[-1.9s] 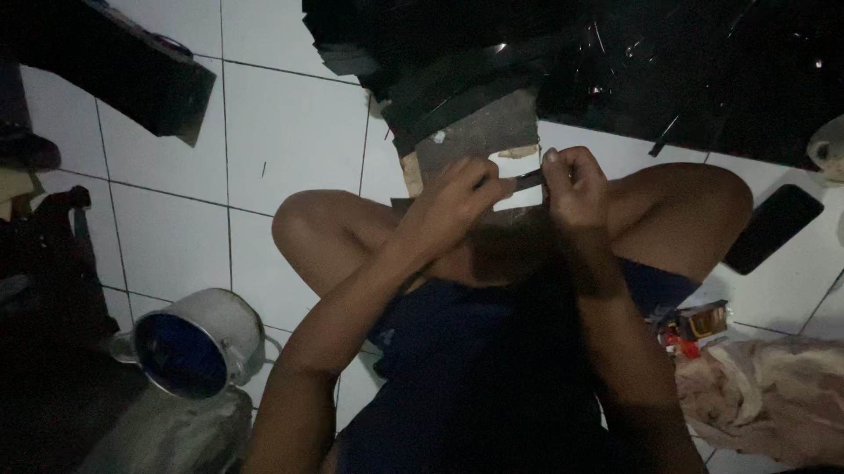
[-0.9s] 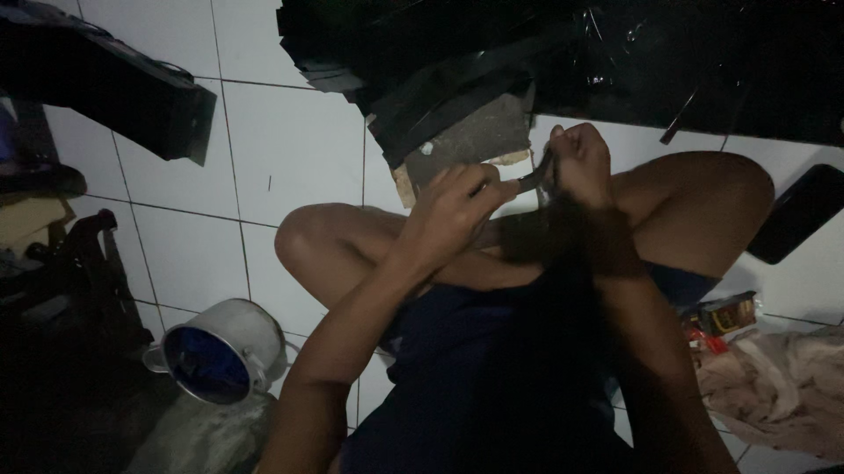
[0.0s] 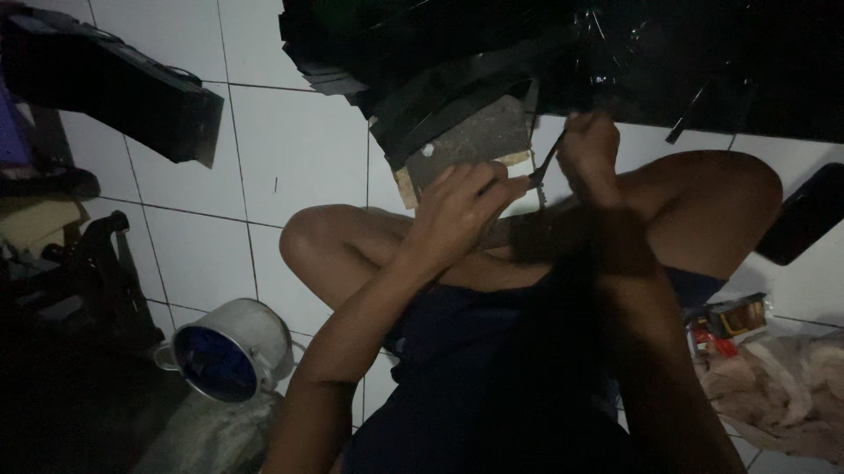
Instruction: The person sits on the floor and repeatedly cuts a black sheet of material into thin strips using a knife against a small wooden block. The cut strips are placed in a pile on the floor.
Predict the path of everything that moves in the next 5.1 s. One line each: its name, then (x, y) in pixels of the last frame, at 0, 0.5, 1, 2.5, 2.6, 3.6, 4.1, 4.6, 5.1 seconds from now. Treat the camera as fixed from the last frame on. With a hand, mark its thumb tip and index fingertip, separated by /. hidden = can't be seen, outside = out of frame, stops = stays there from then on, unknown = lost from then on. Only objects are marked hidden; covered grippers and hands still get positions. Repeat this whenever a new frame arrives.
thin black strip: (545, 165) (563, 149) (596, 175) (427, 180) (428, 181) (427, 186) (442, 207) (478, 204) (522, 192)
left hand: (509, 193)/(524, 179) (522, 197)/(539, 181) (551, 201)/(562, 179) (506, 202)/(507, 175) (504, 202)/(508, 175) (496, 201)/(519, 186) (512, 200)/(525, 187) (491, 209)/(507, 197) (493, 210)/(511, 199)
right hand: (575, 117)/(572, 126) (611, 108)/(611, 112) (740, 223)/(732, 228) (528, 179)/(532, 168) (528, 182)/(532, 169) (554, 208)/(531, 189) (556, 165)/(554, 173) (545, 161)/(543, 179) (552, 153)/(548, 171)

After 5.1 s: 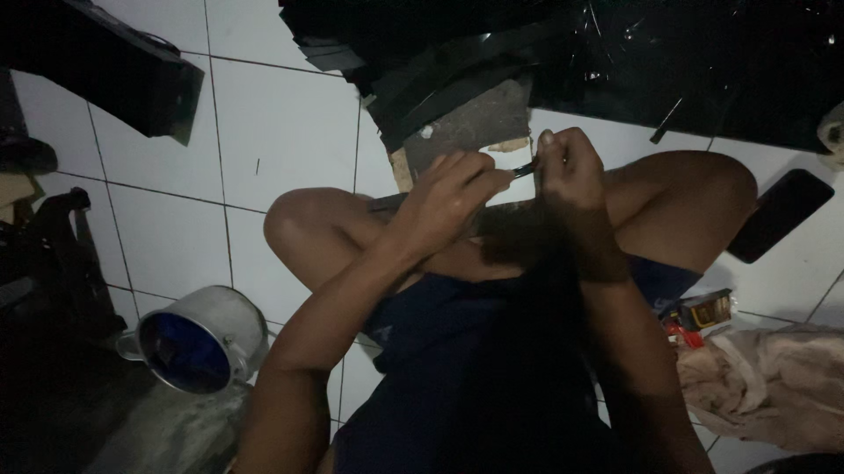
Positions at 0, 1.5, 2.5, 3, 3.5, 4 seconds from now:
thin black strip: (517, 172) (527, 173) (531, 165) (560, 157) (550, 160) (562, 157)
left hand: (489, 190)/(508, 177) (497, 191)/(513, 177) (509, 185)/(523, 173) (515, 183)/(522, 174) (510, 188)/(514, 175) (511, 193)/(509, 181)
right hand: (547, 135)/(542, 154) (549, 107)/(553, 123) (552, 108)/(546, 124) (639, 94)/(605, 102) (596, 149)/(563, 140) (543, 155)/(538, 165)

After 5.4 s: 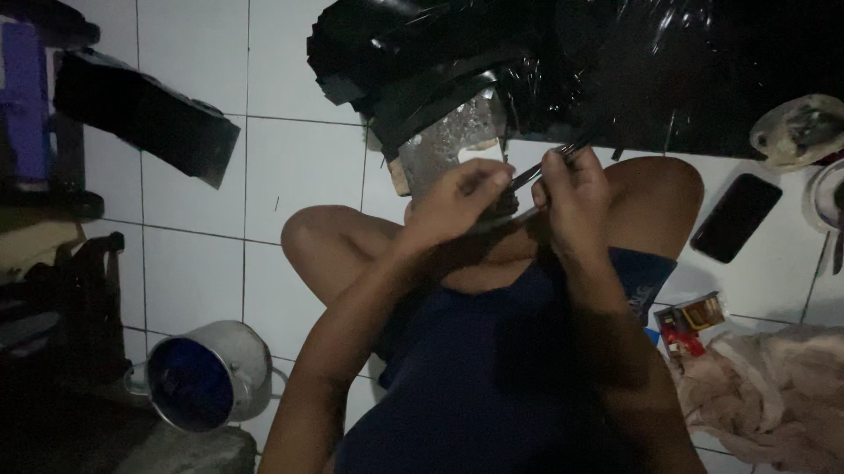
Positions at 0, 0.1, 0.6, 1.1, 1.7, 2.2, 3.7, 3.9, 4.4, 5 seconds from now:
thin black strip: (539, 169) (540, 170) (540, 160) (542, 159) (579, 158) (574, 165) hidden hidden hidden hidden
thin black strip: hidden hidden hidden hidden hidden hidden (448, 170) (460, 176) (447, 186) (450, 190)
left hand: (502, 181)/(509, 180) (515, 190)/(520, 187) (509, 187)/(510, 180) (502, 192)/(509, 174) (509, 178)/(514, 143) (513, 210)/(520, 181) (402, 188)/(417, 158) (444, 198)/(440, 162) (485, 191)/(486, 173) (482, 195)/(488, 187)
right hand: (550, 156)/(547, 158) (544, 159)/(544, 163) (524, 159)/(525, 163) (524, 156)/(520, 166) (574, 150)/(574, 154) (601, 137)/(596, 117) (511, 179)/(494, 160) (500, 192)/(495, 175) (505, 183)/(499, 167) (529, 200)/(504, 176)

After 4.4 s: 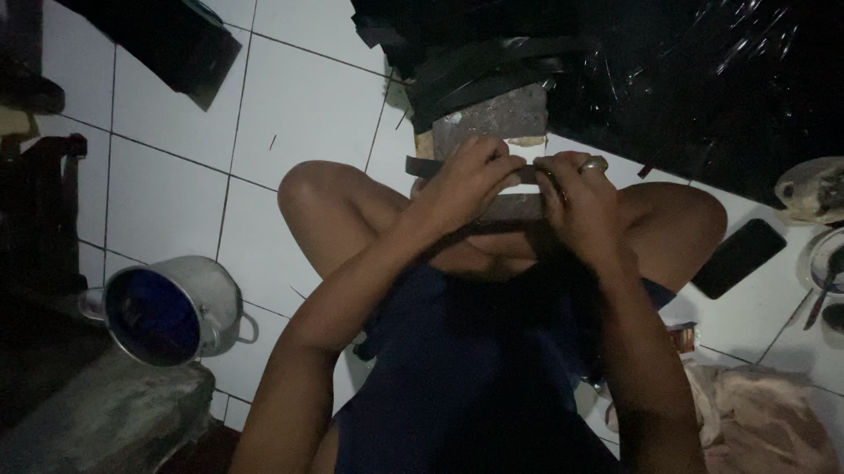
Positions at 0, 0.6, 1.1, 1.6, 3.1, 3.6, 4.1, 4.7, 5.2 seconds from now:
thin black strip: (477, 171) (479, 176) (485, 185) (539, 183) (542, 184) (548, 177) (566, 164) (591, 178) (518, 165)
left hand: (518, 184)/(523, 165) (514, 189)/(523, 181) (528, 190)/(541, 180) (512, 194)/(529, 184) (525, 188)/(539, 178) (534, 186)/(546, 176) (542, 191)/(561, 172) (549, 193)/(553, 182) (516, 174)/(523, 158)
right hand: (542, 180)/(540, 162) (560, 202)/(542, 171) (559, 162)/(555, 172) (565, 159)/(561, 175) (564, 142)/(562, 155) (572, 145)/(575, 155) (594, 144)/(594, 149) (784, 228)/(765, 232) (507, 290)/(514, 278)

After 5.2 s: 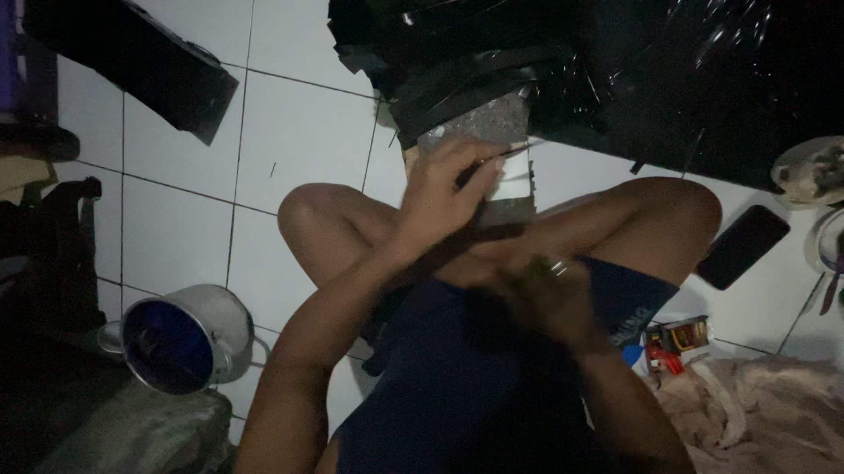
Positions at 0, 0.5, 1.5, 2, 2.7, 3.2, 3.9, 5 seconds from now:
thin black strip: (498, 155) (443, 172) (434, 173) (446, 194) (519, 179) (527, 181) (533, 181) (547, 159)
left hand: (497, 164)/(503, 148) (478, 189)/(478, 169) (491, 203)/(511, 180) (509, 192)/(522, 173) (491, 192)/(511, 181) (497, 192)/(514, 180) (497, 193)/(516, 178) (519, 183)/(528, 171)
right hand: (500, 280)/(506, 266) (522, 177)/(521, 160) (552, 202)/(532, 175) (541, 159)/(540, 169) (552, 150)/(550, 166) (555, 145)/(554, 159) (558, 138)/(558, 148) (584, 130)/(582, 135)

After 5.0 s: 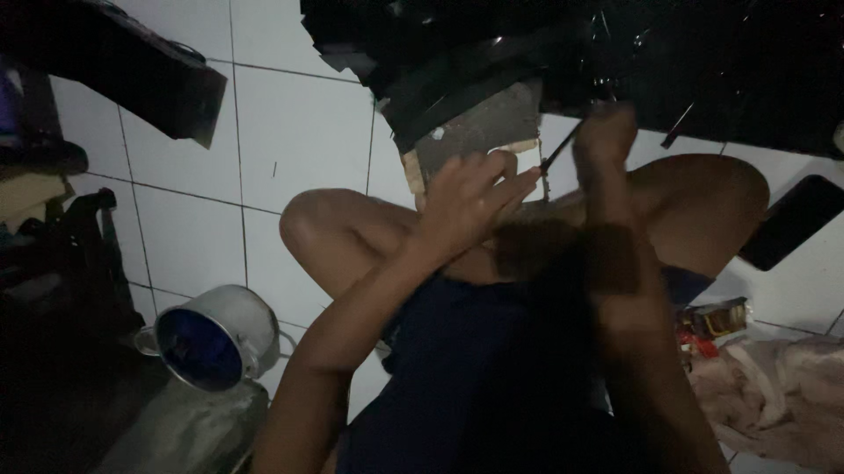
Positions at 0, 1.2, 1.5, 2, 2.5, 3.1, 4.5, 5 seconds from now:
thin black strip: (562, 145) (573, 145) (582, 158) (570, 160) (568, 142) (588, 151) hidden hidden
thin black strip: hidden hidden hidden hidden hidden hidden (461, 89) (464, 176)
left hand: (527, 184)/(537, 172) (524, 186)/(546, 159) (514, 176)/(520, 137) (526, 184)/(534, 154) (522, 192)/(530, 171) (545, 187)/(548, 140) (436, 97)/(445, 79) (495, 188)/(495, 158)
right hand: (606, 103)/(603, 108) (562, 137)/(560, 159) (584, 143)/(580, 152) (552, 165)/(552, 165) (546, 142)/(544, 153) (570, 157)/(573, 154) (532, 116)/(520, 82) (530, 181)/(523, 161)

